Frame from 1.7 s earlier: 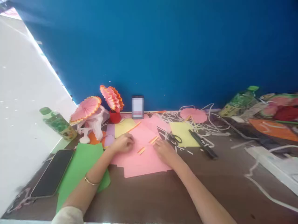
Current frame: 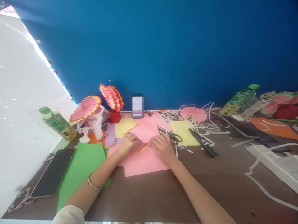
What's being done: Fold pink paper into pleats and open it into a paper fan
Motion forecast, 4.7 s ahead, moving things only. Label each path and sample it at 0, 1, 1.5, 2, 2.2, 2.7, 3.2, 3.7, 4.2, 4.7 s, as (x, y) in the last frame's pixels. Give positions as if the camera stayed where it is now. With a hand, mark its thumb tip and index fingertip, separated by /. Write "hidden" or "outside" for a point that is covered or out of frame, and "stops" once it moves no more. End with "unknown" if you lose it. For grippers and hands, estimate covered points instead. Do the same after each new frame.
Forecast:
left hand: (149, 140)/(149, 141) (144, 138)/(143, 140) (143, 139)/(147, 139) (143, 140)/(147, 141) (143, 140)/(146, 141) (145, 142)/(146, 142) (145, 141)/(144, 143) (144, 137)/(146, 138) (145, 136)/(144, 137) (144, 141)/(144, 141)
right hand: (161, 140)/(158, 140) (165, 139)/(160, 140) (165, 141)/(159, 141) (166, 142)/(160, 143) (166, 142)/(160, 143) (157, 144)/(153, 144) (159, 142)/(158, 144) (163, 139)/(165, 142) stops

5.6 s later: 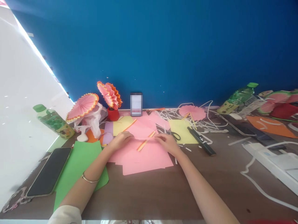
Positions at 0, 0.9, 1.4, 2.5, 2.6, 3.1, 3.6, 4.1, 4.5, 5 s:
pleated pink paper strip: (143, 138) (135, 134) (135, 135) (147, 148) (148, 149) (149, 152) (151, 148) (152, 140) (153, 137) (149, 134)
left hand: (141, 135)/(143, 137) (151, 136)/(147, 131) (147, 133)/(149, 132) (160, 152)/(160, 154) (160, 153)/(161, 155) (162, 159)/(160, 160) (161, 161)/(160, 161) (158, 150)/(160, 152) (152, 138)/(153, 140) (146, 134)/(147, 136)
right hand: (164, 135)/(163, 137) (153, 139)/(152, 138) (152, 139)/(153, 141) (157, 136)/(157, 141) (157, 136)/(159, 142) (160, 134)/(163, 140) (165, 131)/(168, 138) (166, 133)/(163, 131) (162, 135)/(163, 134) (163, 136)/(165, 128)

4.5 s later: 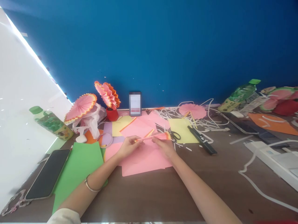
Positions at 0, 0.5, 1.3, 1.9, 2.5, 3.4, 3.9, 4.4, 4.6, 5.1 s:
pleated pink paper strip: (153, 137) (148, 134) (145, 140) (143, 141) (143, 142) (144, 139) (144, 139) (134, 121) (132, 121) (121, 125)
pink sheet with orange-yellow edges: (137, 129) (137, 129) (137, 129) (137, 129) (137, 129) (137, 129) (137, 129) (137, 129) (137, 129) (140, 138)
left hand: (151, 138)/(153, 141) (145, 134)/(146, 136) (151, 140)/(149, 138) (146, 140)/(150, 140) (144, 141)/(146, 142) (140, 137)/(142, 138) (139, 137)/(142, 136) (134, 129)/(134, 128) (132, 128)/(131, 127) (129, 129)/(126, 126)
right hand: (161, 135)/(163, 134) (162, 136)/(164, 128) (160, 136)/(161, 133) (157, 142)/(150, 138) (161, 139)/(155, 141) (166, 136)/(160, 137) (167, 135)/(161, 136) (161, 135)/(160, 127) (161, 134)/(159, 130) (168, 131)/(168, 129)

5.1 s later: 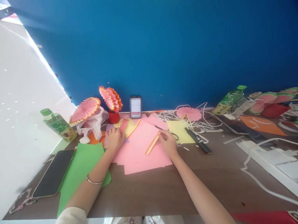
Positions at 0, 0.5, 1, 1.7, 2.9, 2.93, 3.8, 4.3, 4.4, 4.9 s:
left hand: (131, 130)/(128, 128) (139, 143)/(147, 133) (148, 146)/(149, 145) (143, 140)/(145, 141) (139, 137)/(140, 137) (139, 137)/(140, 137) (156, 153)/(152, 138) (157, 154)/(151, 139) (157, 154)/(151, 138) (152, 147)/(151, 138)
right hand: (168, 132)/(167, 130) (170, 131)/(170, 128) (161, 138)/(161, 134) (163, 140)/(162, 142) (161, 139)/(163, 142) (161, 139)/(163, 142) (158, 140)/(157, 138) (159, 143)/(158, 137) (161, 143)/(160, 137) (162, 139)/(156, 139)

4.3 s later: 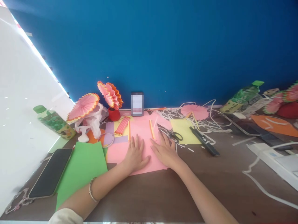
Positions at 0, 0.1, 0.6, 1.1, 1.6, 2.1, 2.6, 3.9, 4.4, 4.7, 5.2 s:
pink sheet with orange-yellow edges: (141, 131) (141, 131) (141, 131) (145, 135) (144, 151) (143, 152) (142, 152) (145, 151) (146, 154) (146, 153) (147, 146)
left hand: (158, 155)/(152, 138) (158, 155)/(152, 138) (153, 147)/(152, 138) (147, 135)/(147, 136) (145, 136)/(145, 137) (140, 137)/(143, 138) (139, 137)/(141, 138) (148, 136)/(147, 137) (150, 138)/(151, 138) (147, 137)/(149, 137) (145, 134)/(148, 132)
right hand: (161, 143)/(159, 136) (163, 143)/(162, 136) (164, 139)/(158, 139) (167, 136)/(163, 135) (163, 136)/(161, 136) (165, 137)/(160, 138) (166, 139)/(161, 141) (163, 134)/(164, 135) (160, 137)/(160, 140) (164, 138)/(163, 140) (169, 135)/(165, 133)

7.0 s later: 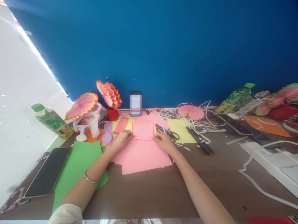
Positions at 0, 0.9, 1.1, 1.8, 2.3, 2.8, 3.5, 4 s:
pink sheet with orange-yellow edges: (143, 131) (143, 132) (143, 132) (143, 132) (143, 132) (143, 132) (146, 145) (146, 147)
left hand: (142, 133)/(141, 136) (145, 142)/(148, 137) (151, 146)/(151, 135) (153, 149)/(152, 135) (149, 143)/(151, 136) (149, 141)/(151, 137) (148, 135)/(148, 136) (145, 135)/(145, 136)
right hand: (162, 135)/(164, 138) (162, 135)/(163, 138) (162, 137)/(162, 139) (155, 146)/(156, 136) (163, 142)/(163, 137) (166, 137)/(161, 139) (165, 134)/(164, 134) (163, 135)/(162, 135)

